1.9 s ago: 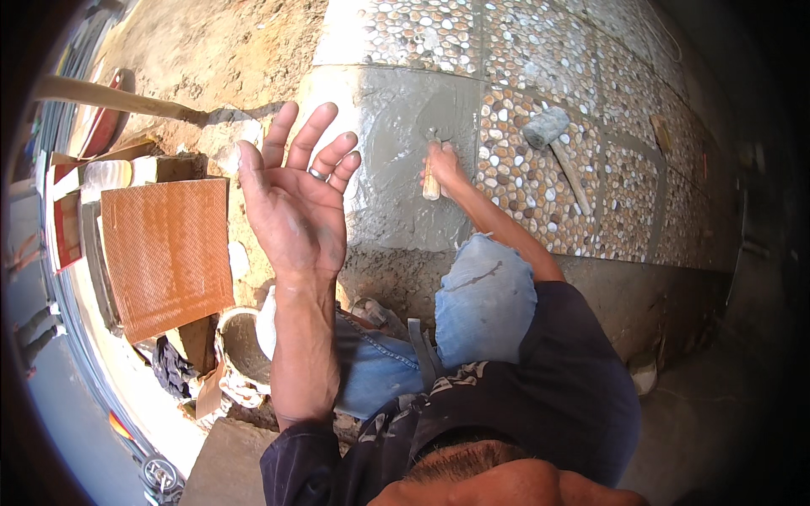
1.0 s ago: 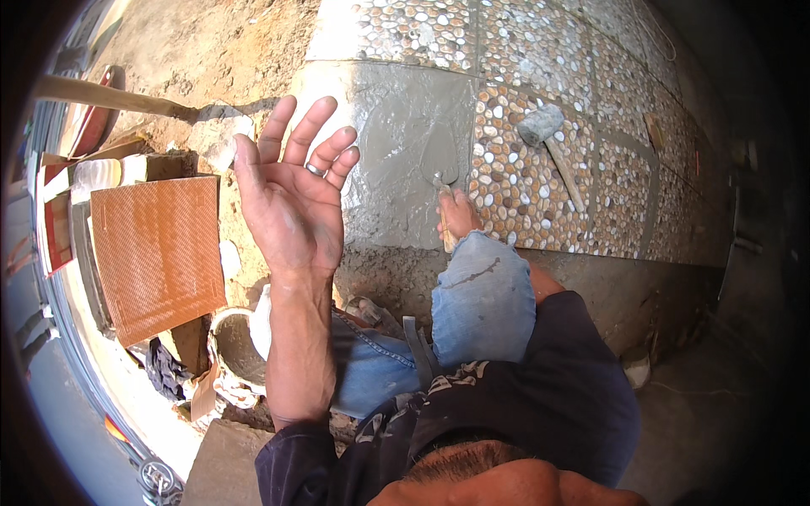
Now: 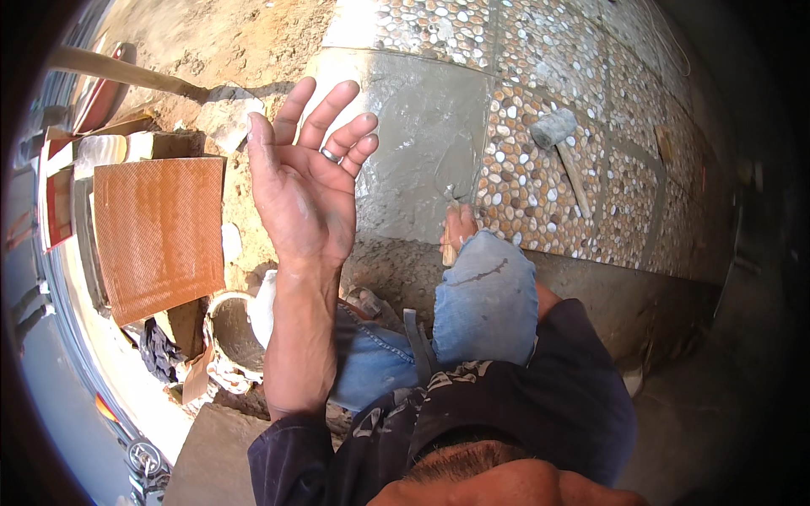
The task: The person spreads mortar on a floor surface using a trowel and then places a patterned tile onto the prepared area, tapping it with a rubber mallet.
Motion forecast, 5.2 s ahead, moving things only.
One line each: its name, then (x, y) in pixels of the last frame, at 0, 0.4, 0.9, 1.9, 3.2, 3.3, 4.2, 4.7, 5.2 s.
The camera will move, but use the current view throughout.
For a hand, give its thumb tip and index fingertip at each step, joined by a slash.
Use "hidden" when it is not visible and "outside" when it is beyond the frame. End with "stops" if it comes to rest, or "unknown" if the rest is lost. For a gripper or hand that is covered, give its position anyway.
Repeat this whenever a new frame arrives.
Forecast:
wooden-handled steel trowel: (452, 194) (403, 172) (425, 143) (449, 157) (461, 129) (459, 129) (407, 120) (443, 125) (411, 115)
left hand: (254, 119)/(318, 84) (213, 126)/(277, 83) stops
right hand: (451, 210)/(456, 209) (407, 182)/(411, 181) (434, 153)/(438, 155) (463, 162)/(466, 155) (461, 134)/(459, 143) (461, 133)/(457, 142) (422, 126)/(421, 137) (449, 130)/(448, 140) (413, 122)/(413, 132)

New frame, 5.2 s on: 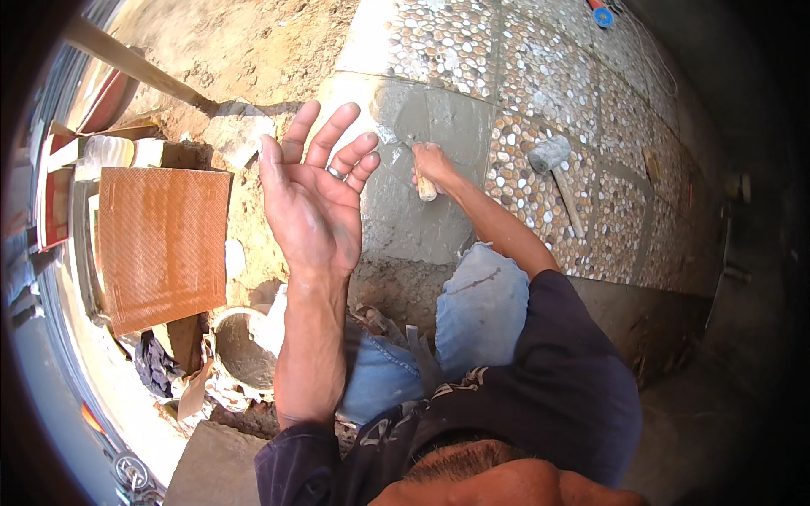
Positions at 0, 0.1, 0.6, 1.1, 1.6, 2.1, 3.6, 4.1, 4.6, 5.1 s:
wooden-handled steel trowel: (415, 142) (422, 144) (434, 196) (431, 191) (460, 150) (443, 185) (472, 191) (470, 168) (414, 147) (466, 159)
right hand: (417, 149)/(416, 158) (422, 150)/(426, 158) (443, 204)/(444, 209) (440, 201)/(434, 206) (467, 156)/(469, 149) (456, 190)/(459, 184) (488, 194)/(490, 192) (473, 178)/(480, 176) (426, 167)/(431, 162) (467, 171)/(466, 173)

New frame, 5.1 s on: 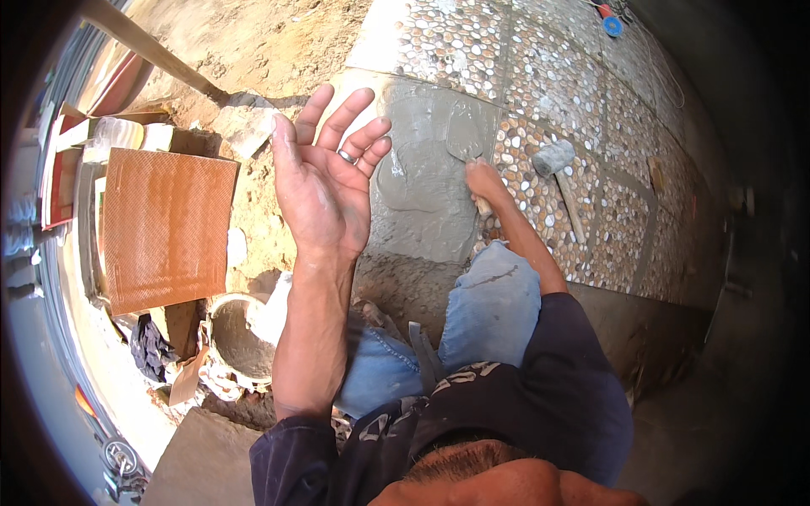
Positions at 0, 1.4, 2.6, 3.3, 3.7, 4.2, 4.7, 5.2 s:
wooden-handled steel trowel: (470, 159) (454, 154) (426, 225) (462, 189) (389, 80) (361, 111) (334, 186) (364, 177)
left hand: (277, 120)/(335, 91) (277, 118)/(335, 90) (303, 111)/(357, 88) (330, 100)/(380, 81) (445, 108)/(495, 112) (432, 110)/(484, 108) (496, 127)/(528, 119) (474, 140)/(508, 136)
right hand: (470, 171)/(470, 173) (461, 175)/(465, 169) (443, 230)/(440, 217) (483, 194)/(485, 182) (426, 146)/(426, 140) (377, 147)/(381, 119) (355, 170)/(357, 194) (389, 186)/(393, 176)

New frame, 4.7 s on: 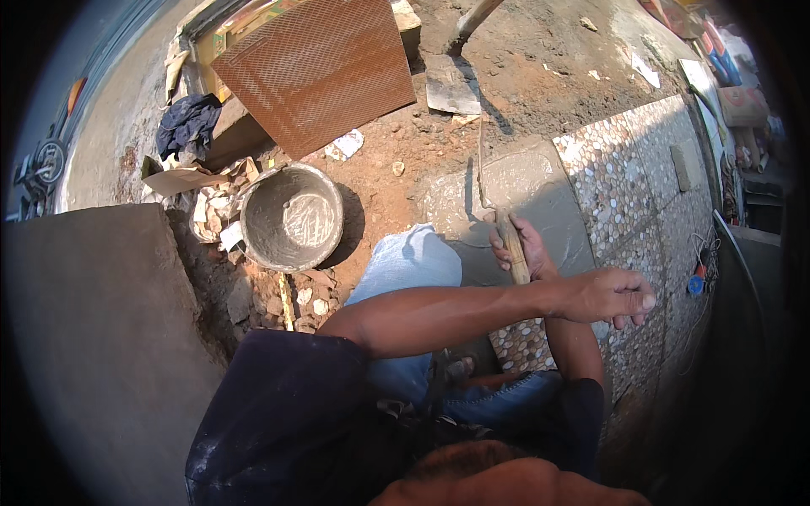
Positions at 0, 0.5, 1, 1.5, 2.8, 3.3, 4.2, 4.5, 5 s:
wooden-handled steel trowel: (489, 206) (498, 220) hidden hidden hidden hidden hidden hidden hidden
pebble-patterned tile with terracotta back: (323, 70) (323, 70) (323, 70) (323, 70) (360, 82) (434, 110) (513, 196) (514, 202) (502, 233)
left hand: (649, 300)/(646, 305) (645, 298)/(636, 304) (612, 182)/(618, 200) (390, 18)/(378, 4) (349, 58)/(346, 37) (488, 68)/(474, 72) (453, 104)/(439, 110) (446, 109)/(444, 117) (451, 163)/(438, 168)
right hand: (513, 215)/(495, 228) (508, 244)/(511, 240) (508, 395)/(518, 393) (505, 397)/(513, 398) (435, 169)/(443, 146) (362, 158)/(422, 124) (560, 254)/(563, 232) (579, 271)/(583, 257) (541, 298)/(544, 293)

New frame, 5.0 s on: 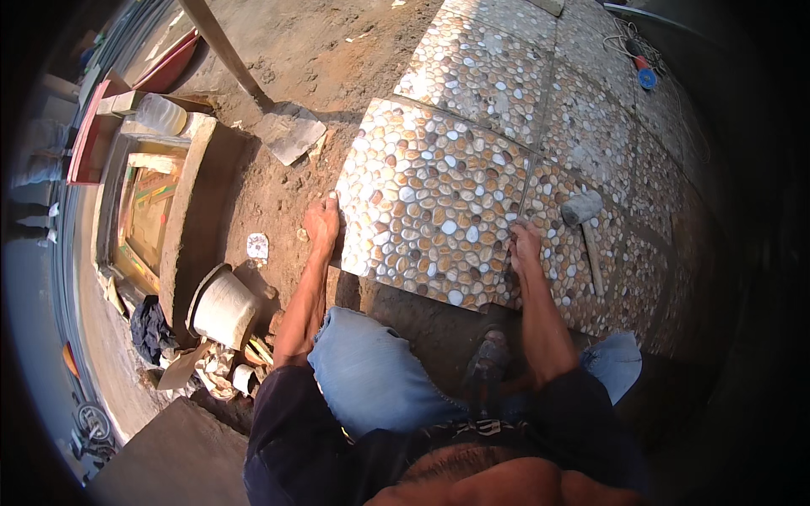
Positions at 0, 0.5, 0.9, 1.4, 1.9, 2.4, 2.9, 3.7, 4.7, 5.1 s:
rubber mallet with wooden handle: (586, 228) (586, 228) (586, 228) (586, 228) (586, 228) (586, 228) (586, 228) (586, 228) (516, 163) (487, 135)
left hand: (332, 194)/(330, 206) (351, 180)/(343, 192) (352, 184)/(344, 193) (353, 193)/(345, 188) (355, 195)/(347, 187) (417, 204)/(427, 168) (422, 206)/(431, 172) (440, 196)/(451, 168) stops
right hand: (512, 224)/(513, 216) (518, 219)/(520, 209) (518, 220)/(519, 212) (527, 196)/(527, 194) (481, 221)/(490, 196) (554, 242)/(552, 221) (540, 283)/(552, 250) (500, 188)/(494, 161) (532, 198)/(535, 192) (505, 168)/(508, 160)

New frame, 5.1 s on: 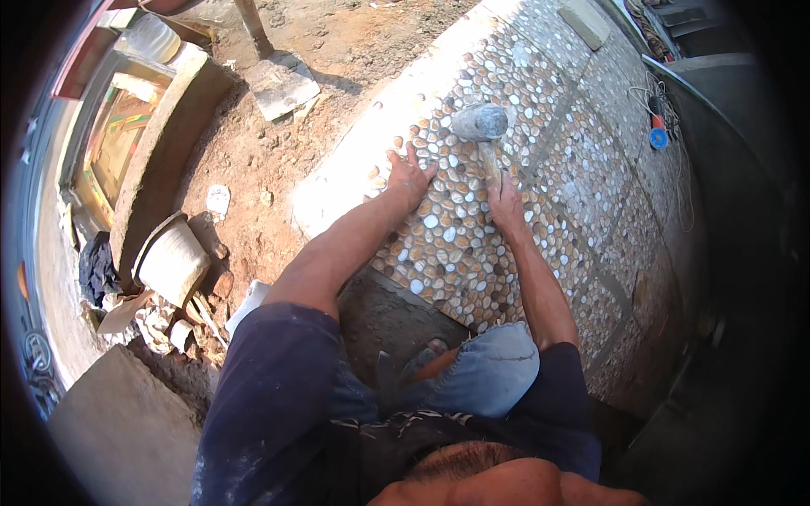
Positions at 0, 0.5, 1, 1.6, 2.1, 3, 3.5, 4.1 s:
rubber mallet with wooden handle: (486, 145) (454, 122) (435, 123) (445, 116) (438, 122) (438, 125) (471, 186) (499, 182)
right hand: (493, 183)/(497, 175) (464, 159)/(472, 152) (451, 150)/(460, 144) (450, 149)/(460, 145) (449, 155)/(461, 152) (451, 158)/(462, 153) (477, 217)/(485, 213) (491, 212)/(500, 210)

